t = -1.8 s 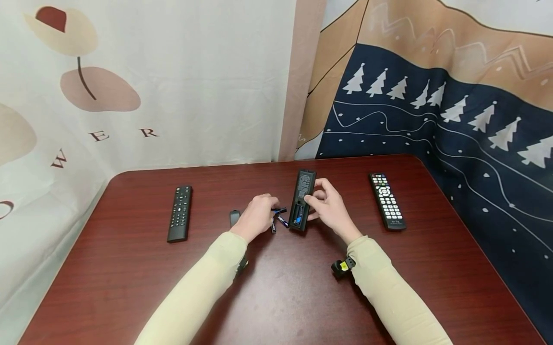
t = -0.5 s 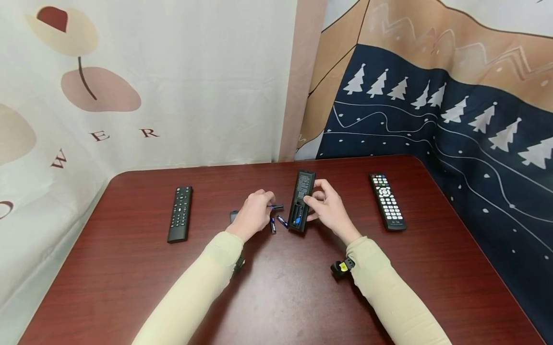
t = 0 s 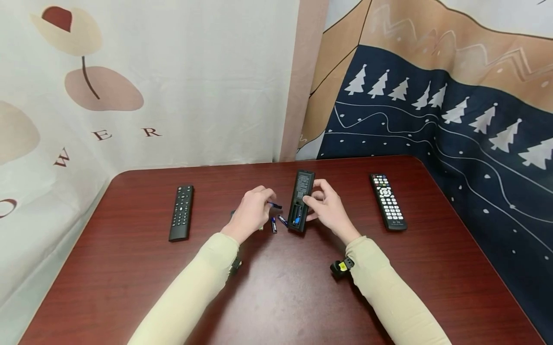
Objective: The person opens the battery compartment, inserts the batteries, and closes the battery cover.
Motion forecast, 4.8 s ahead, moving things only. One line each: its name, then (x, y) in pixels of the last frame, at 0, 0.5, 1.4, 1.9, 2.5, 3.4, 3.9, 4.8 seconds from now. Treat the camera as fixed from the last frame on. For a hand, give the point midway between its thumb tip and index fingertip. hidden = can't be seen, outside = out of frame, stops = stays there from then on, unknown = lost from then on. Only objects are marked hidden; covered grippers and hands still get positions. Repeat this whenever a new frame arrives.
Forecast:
blue battery: (276, 205) (277, 206) (286, 207) (291, 210) stops
left hand: (266, 202) (271, 200) (282, 202) (287, 205) (290, 205) (287, 210) (287, 210) (290, 216)

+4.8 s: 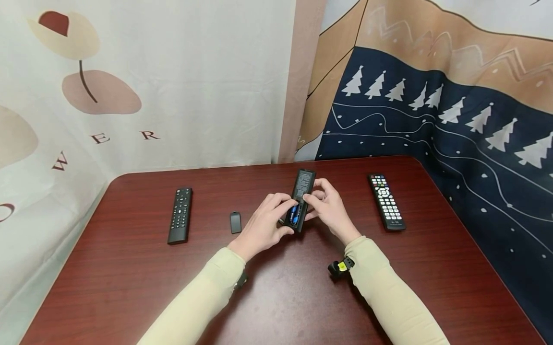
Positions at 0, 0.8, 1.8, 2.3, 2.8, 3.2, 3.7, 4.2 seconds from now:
left hand: (288, 217) (289, 217) (285, 217) (278, 219) (268, 219) (260, 218) (252, 219) (244, 221)

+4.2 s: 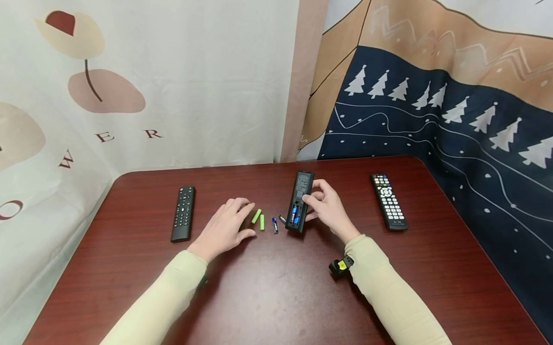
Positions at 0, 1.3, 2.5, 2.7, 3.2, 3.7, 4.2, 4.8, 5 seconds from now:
black battery cover: hidden (238, 220) (244, 219) (247, 219) (254, 216) (261, 215) (268, 216) (274, 216) (276, 216)
left hand: (247, 219) (235, 221) (242, 218) (244, 218) (251, 217) (257, 217) (264, 217) (270, 217) (271, 218)

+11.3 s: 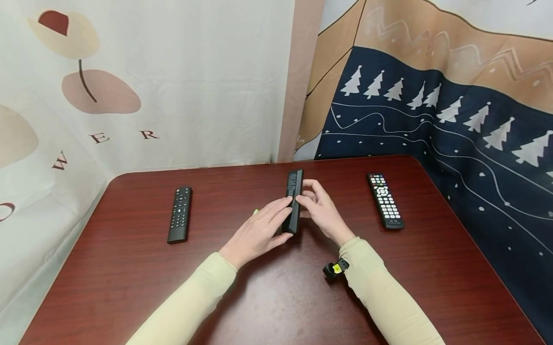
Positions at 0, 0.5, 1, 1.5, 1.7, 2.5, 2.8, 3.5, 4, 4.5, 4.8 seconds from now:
black remote with white back label: (293, 202) (295, 200) (298, 198) (303, 198) (305, 199) (314, 199) (320, 200) (329, 201) (336, 202) (341, 204) (343, 205)
left hand: (283, 223) (283, 222) (277, 220) (271, 221) (268, 220) (251, 219) (244, 219) (225, 214) (214, 211) (206, 209) (200, 209)
right hand: (290, 190) (292, 189) (294, 189) (297, 188) (298, 188) (306, 191) (311, 191) (322, 192) (327, 192) (332, 193) (334, 194)

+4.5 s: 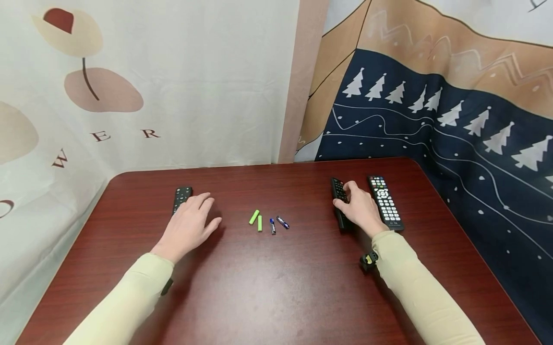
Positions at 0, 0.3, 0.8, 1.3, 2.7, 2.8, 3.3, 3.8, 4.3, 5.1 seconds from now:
black remote with white back label: (341, 205) (343, 206) (346, 207) (349, 208) stops
left hand: (207, 209) (201, 208) (189, 208) (182, 207) (178, 208) (177, 208) (175, 209) (170, 208) (168, 205) (176, 199)
right hand: (333, 194) (334, 195) (338, 196) (340, 197) (344, 198) (345, 198) (345, 196) (347, 195) (343, 193) (335, 194)

